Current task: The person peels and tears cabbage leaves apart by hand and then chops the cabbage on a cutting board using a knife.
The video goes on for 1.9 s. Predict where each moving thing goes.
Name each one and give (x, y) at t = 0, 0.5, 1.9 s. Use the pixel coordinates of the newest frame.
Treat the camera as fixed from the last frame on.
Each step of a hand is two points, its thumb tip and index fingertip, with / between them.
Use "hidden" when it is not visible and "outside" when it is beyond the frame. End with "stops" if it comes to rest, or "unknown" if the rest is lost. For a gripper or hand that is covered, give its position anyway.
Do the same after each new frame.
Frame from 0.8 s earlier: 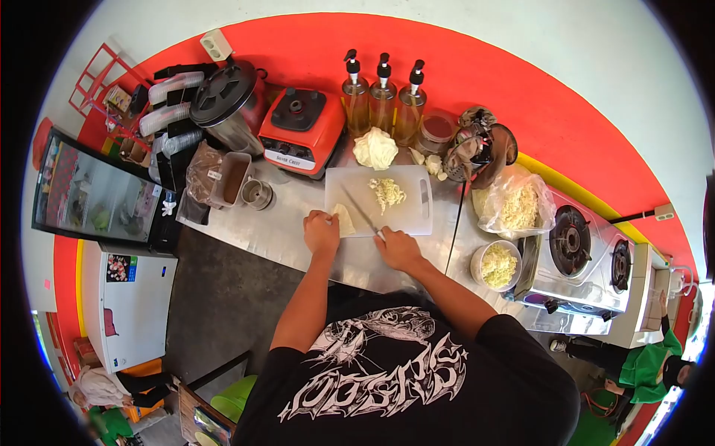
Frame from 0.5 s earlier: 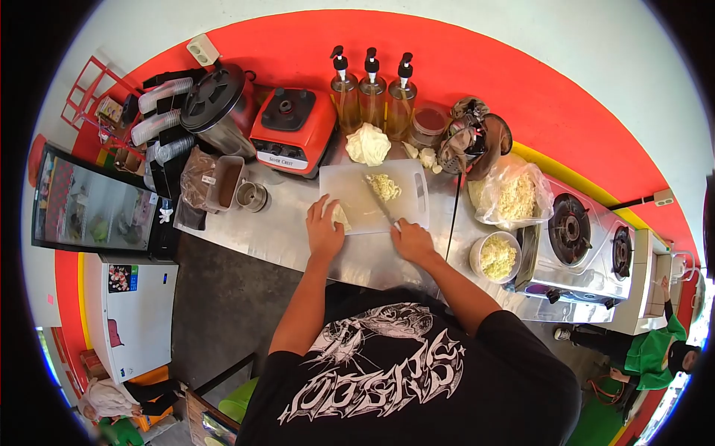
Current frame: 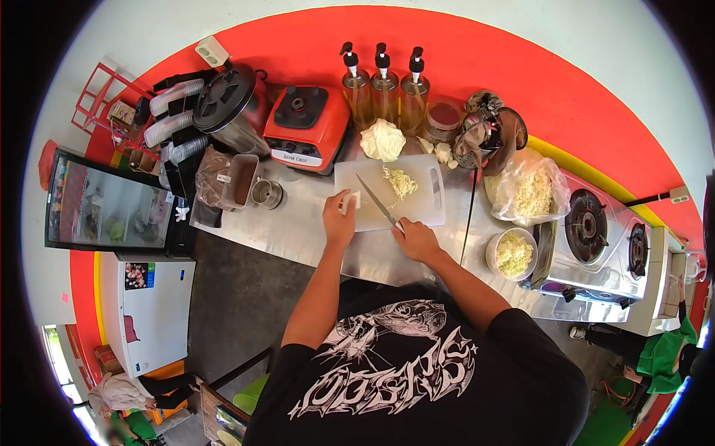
kitchen knife: (379, 203) (371, 205) (359, 198)
left hand: (354, 199)/(349, 190) (365, 213)/(364, 207) (357, 207)/(356, 206)
right hand: (394, 229)/(402, 228) (388, 229)/(399, 229) (372, 223)/(384, 223)

